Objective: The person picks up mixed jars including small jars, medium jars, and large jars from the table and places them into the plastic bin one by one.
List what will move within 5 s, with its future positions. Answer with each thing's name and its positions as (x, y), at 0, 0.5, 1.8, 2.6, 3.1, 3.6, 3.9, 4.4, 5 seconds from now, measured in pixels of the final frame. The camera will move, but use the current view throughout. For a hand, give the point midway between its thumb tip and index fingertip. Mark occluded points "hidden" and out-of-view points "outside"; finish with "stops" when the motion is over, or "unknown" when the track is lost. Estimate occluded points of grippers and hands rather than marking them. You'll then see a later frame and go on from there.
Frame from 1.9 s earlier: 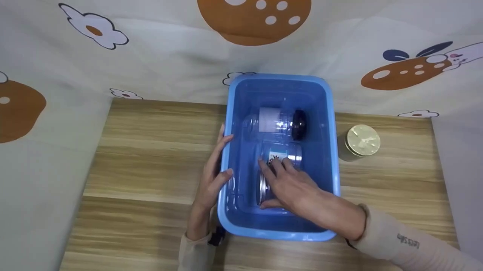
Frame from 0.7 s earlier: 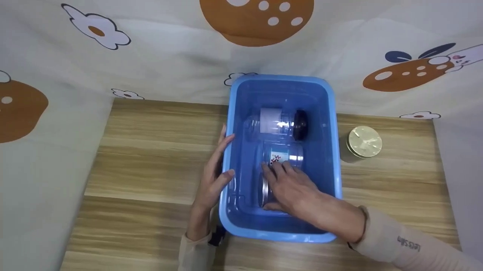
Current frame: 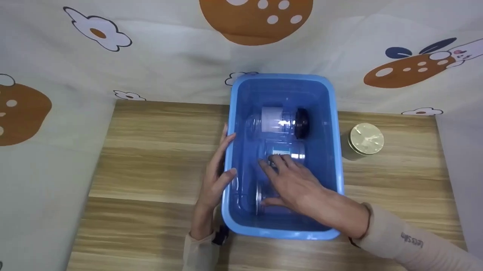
right hand: (256, 184) (255, 182) (284, 163) (305, 152) (314, 151) (324, 149) (333, 147) (346, 145) (350, 145)

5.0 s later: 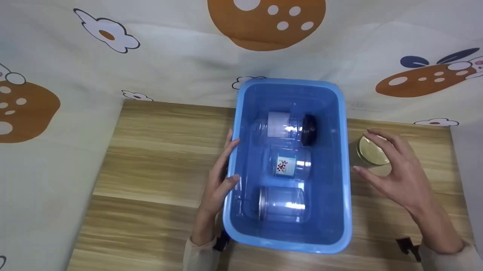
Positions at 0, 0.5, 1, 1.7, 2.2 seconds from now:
right hand: (359, 155) (362, 152) (366, 149) stops

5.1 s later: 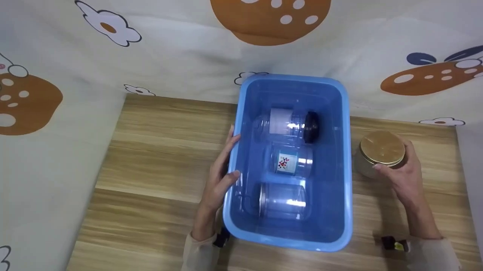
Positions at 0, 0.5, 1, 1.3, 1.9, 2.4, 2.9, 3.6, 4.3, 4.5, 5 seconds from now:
jar with gold lid: (380, 154) (379, 154) (377, 152) (380, 150) (382, 148) (382, 147) (379, 145) (375, 143) (371, 140) (369, 139) (358, 136)
right hand: (378, 152) (377, 151) (377, 147) (380, 143) (382, 143) (385, 140) (382, 137) (377, 135) (370, 134) (367, 139) (353, 138)

